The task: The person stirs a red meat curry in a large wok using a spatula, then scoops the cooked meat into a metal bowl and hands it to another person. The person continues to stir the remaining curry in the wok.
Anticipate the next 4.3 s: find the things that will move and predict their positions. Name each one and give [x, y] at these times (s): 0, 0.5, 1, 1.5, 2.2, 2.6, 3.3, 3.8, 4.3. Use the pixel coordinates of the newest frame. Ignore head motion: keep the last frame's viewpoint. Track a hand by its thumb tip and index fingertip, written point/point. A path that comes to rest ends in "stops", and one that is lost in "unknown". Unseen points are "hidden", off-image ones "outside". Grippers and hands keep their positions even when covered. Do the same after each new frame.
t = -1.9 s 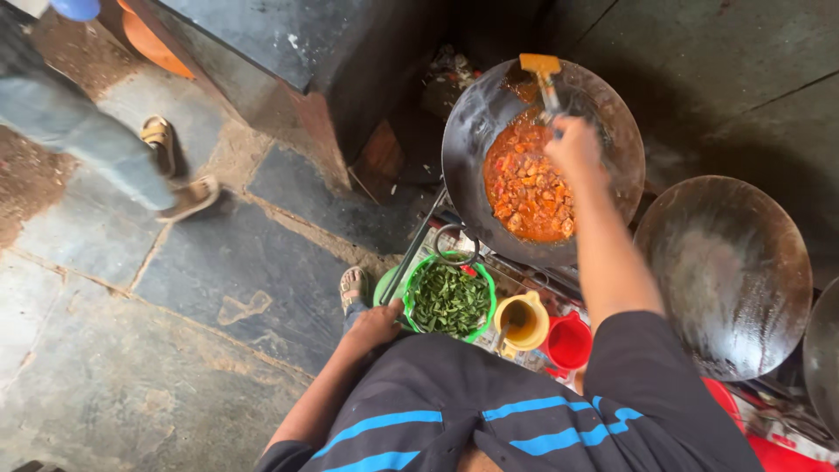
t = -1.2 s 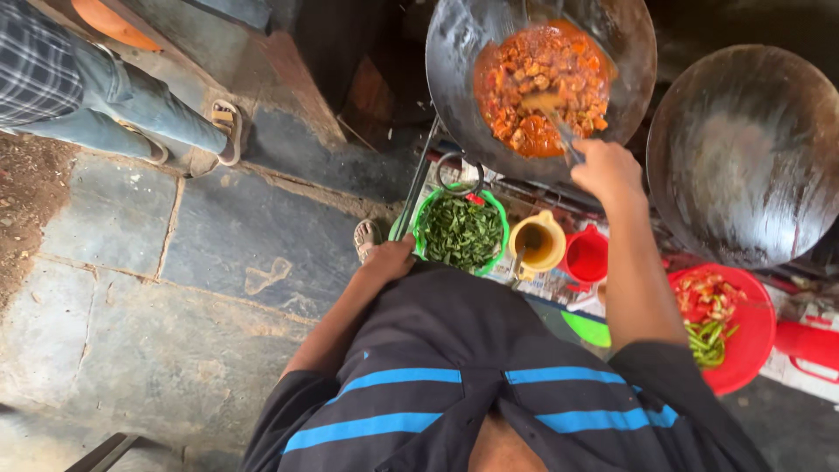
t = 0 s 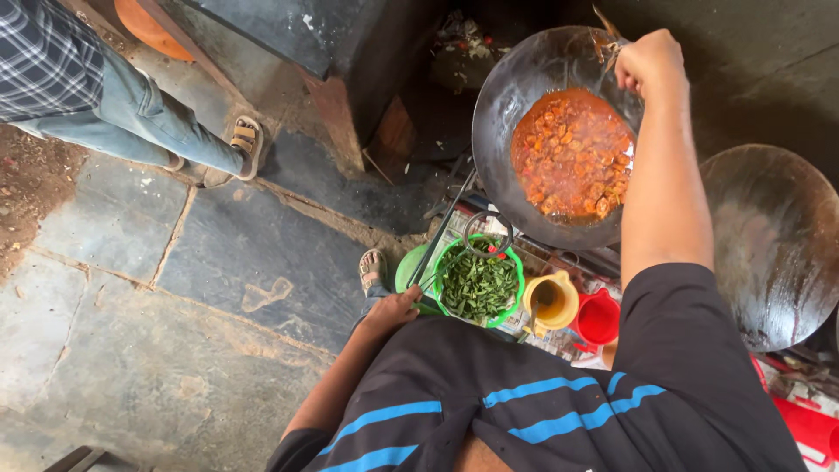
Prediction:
long metal spatula with dark handle: [613, 43] [602, 175] [599, 194] [636, 215] [604, 227] [587, 233] [549, 349] [628, 440] [811, 448]
thin metal wire rod: [439, 266] [447, 263] [448, 271] hidden hidden hidden [431, 248] [447, 259] [435, 234]
left hand: [418, 309]/[418, 293] [423, 305]/[420, 289] [431, 307]/[426, 290] [439, 303]/[438, 281] [436, 297]/[436, 279] [424, 301]/[426, 278] [401, 292]/[414, 254] [435, 325]/[428, 280] [404, 409]/[394, 394]
right hand: [621, 76]/[621, 71] [610, 219]/[607, 192] [625, 253]/[624, 214] [656, 219]/[641, 229] [560, 198]/[553, 197] [569, 256]/[565, 249] [516, 404]/[512, 409] outside outside/[721, 470]

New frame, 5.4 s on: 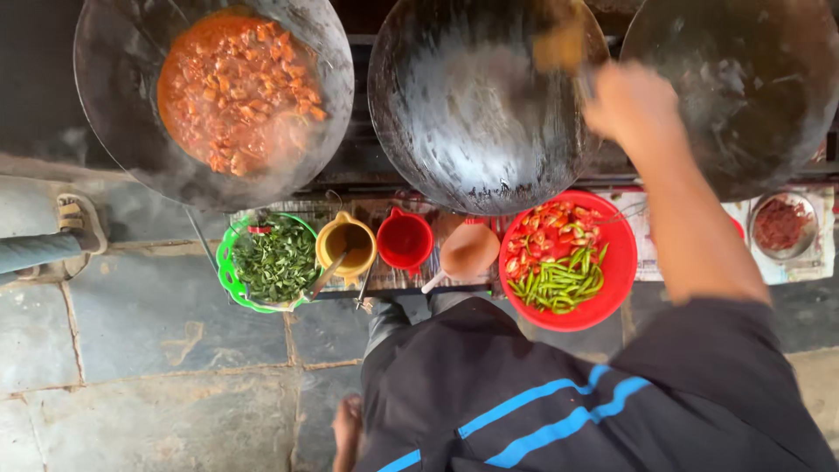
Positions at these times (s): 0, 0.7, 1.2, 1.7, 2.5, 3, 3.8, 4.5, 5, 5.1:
long metal spatula with dark handle: [581, 76] [599, 148] [534, 45] outside [438, 64] outside [455, 158] [432, 212] [418, 207] [408, 191]
left hand: [358, 385]/[355, 383] [365, 389]/[357, 375] [346, 374]/[338, 373] [340, 376]/[332, 372] [342, 393]/[331, 388] [336, 385]/[318, 382] [367, 426]/[351, 427] outside/[312, 471] [256, 386]/[244, 378] [255, 375]/[244, 367]
right hand: [592, 100]/[610, 91] [614, 151]/[629, 144] [560, 89]/[561, 75] [505, 44]/[508, 20] [486, 94]/[482, 93] [435, 59]/[422, 26] [451, 245]/[457, 228] [381, 287]/[395, 274] [371, 280]/[384, 271] [364, 267]/[377, 258]

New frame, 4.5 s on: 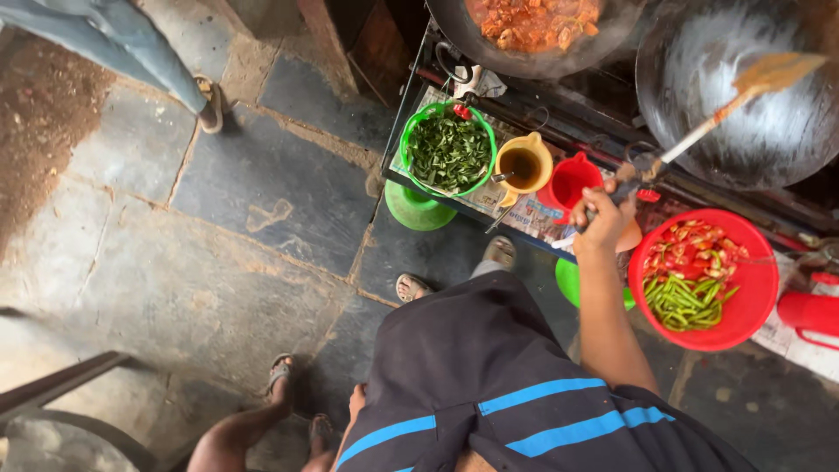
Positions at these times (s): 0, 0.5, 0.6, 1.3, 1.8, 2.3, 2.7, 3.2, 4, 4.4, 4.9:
long metal spatula with dark handle: [701, 131] [700, 118] [695, 101] outside [613, 76] outside [608, 2] [597, 52] outside outside outside
thin metal wire rod: [408, 81] [408, 81] [408, 81] [408, 81] [408, 81] [408, 81] [408, 81] [420, 67] [421, 108] [418, 121] [416, 124]
left hand: [376, 372]/[366, 368] [384, 252]/[375, 241] [386, 243]/[378, 232] [343, 216]/[330, 212] [311, 176]/[301, 169] [321, 193]/[311, 188] [322, 199]/[310, 193] [442, 103]/[428, 75] [415, 125]/[412, 125] [401, 143]/[397, 143] [396, 148]/[395, 144]
right hand: [588, 192]/[608, 186] [586, 181]/[607, 176] [586, 167]/[606, 162] [576, 81]/[602, 52] [653, 105]/[638, 81] [623, 18]/outside [630, 30]/[626, 12] [632, 74]/[614, 56] outside outside outside

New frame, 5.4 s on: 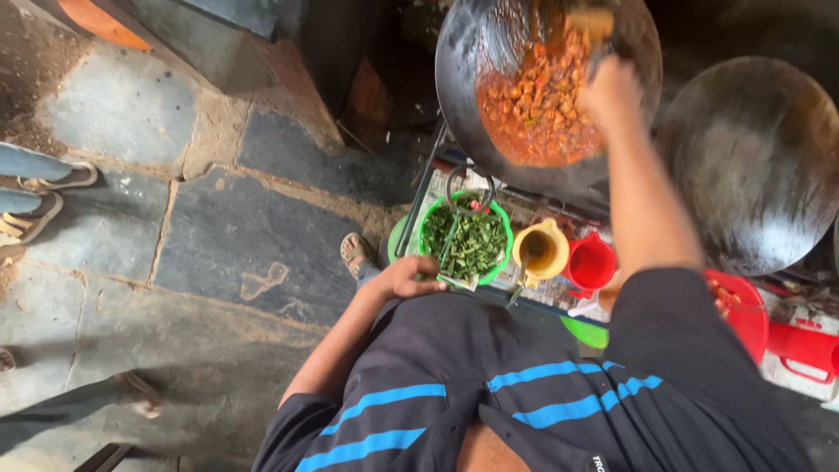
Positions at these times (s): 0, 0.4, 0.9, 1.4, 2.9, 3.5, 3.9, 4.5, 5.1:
long metal spatula with dark handle: [598, 46] [576, 149] [535, 148] [486, 57] [553, 90] [574, 161] [561, 200] outside [672, 65]
thin metal wire rod: [448, 240] [438, 234] [433, 231] [432, 232] [431, 227] [435, 226] [429, 225] [426, 227] [423, 234]
left hand: [442, 287]/[426, 282] [429, 282]/[422, 271] [415, 280]/[410, 267] [415, 280]/[411, 266] [405, 268]/[407, 257] [417, 260]/[416, 252] [405, 267]/[404, 250] [401, 278]/[403, 259] [399, 279]/[399, 264]
right hand: [584, 94]/[597, 69] [612, 189]/[600, 159] [573, 183]/[553, 171] [509, 94]/[503, 101] [571, 147]/[567, 107] [599, 197]/[592, 172] [601, 234]/[580, 205] [605, 17]/[608, 12] [678, 114]/[681, 78]

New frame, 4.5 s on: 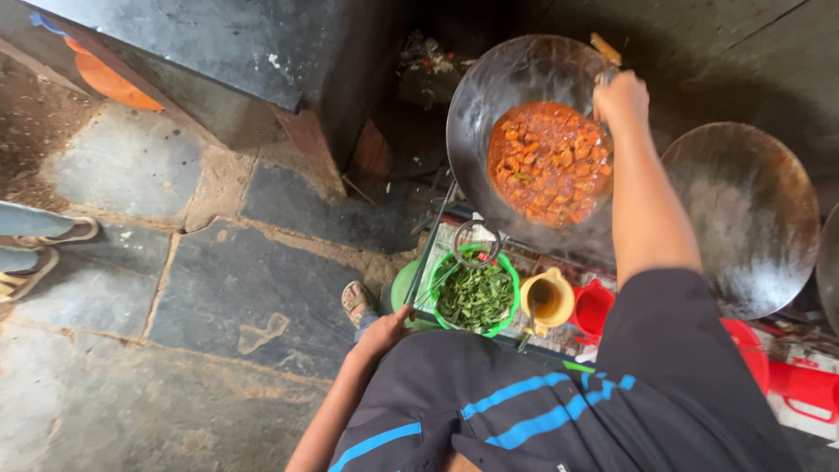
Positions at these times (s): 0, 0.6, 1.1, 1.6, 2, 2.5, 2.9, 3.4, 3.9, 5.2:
long metal spatula with dark handle: [608, 66] [656, 135] [590, 78] [538, 323] [559, 330] [525, 415] outside [544, 441] [576, 346] hidden
thin metal wire rod: [438, 282] [433, 289] [426, 286] [429, 277] [419, 271] [430, 291] [442, 290] [428, 271] [424, 268] [441, 278]
left hand: [413, 332]/[414, 312] [411, 333]/[410, 318] [405, 334]/[404, 319] [401, 321]/[408, 298] [393, 311]/[399, 291] [418, 334]/[423, 317] [431, 343]/[433, 314] [432, 330]/[432, 309] [420, 317]/[417, 298] [453, 317]/[438, 298]
right hand: [596, 98]/[598, 93] [665, 177]/[664, 146] [586, 103]/[594, 79] [477, 370]/[493, 361] [488, 374]/[504, 372] outside outside outside [535, 407]/[547, 406] [655, 266]/[664, 255]

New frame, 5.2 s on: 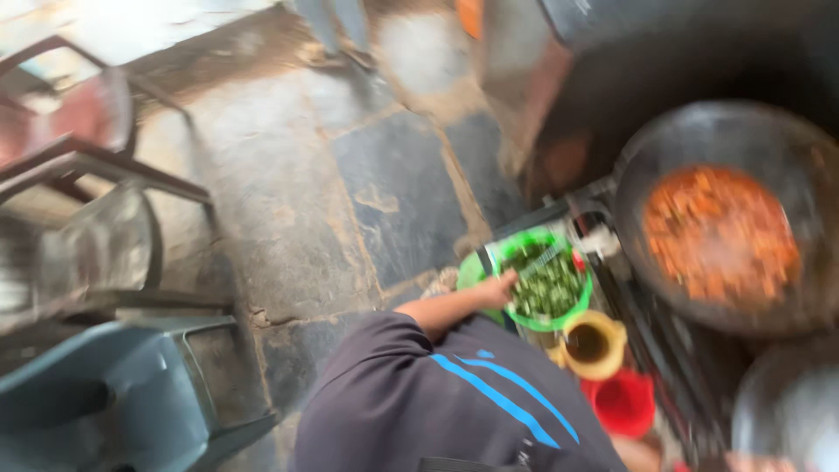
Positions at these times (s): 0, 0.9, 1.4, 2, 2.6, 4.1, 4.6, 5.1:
long metal spatula with dark handle: hidden [779, 459] [746, 346] [728, 255] [740, 348] [687, 255] [675, 188] [808, 203]
thin metal wire rod: [537, 262] [529, 264] [533, 199] [545, 229] [539, 261] [538, 245] [527, 235] [535, 231]
left hand: [515, 296]/[520, 274] [480, 289]/[500, 273] [488, 181]/[510, 177] [523, 280]/[545, 260] [502, 281]/[509, 270] [490, 276]/[507, 262] [487, 267]/[505, 254] [481, 261]/[507, 242]
right hand: [746, 438]/[769, 442] [657, 424]/[680, 435] [672, 394]/[730, 370] [752, 306]/[741, 280] [805, 417]/[765, 375] [739, 304]/[705, 275] [645, 203]/[646, 199] [766, 223]/[780, 218]

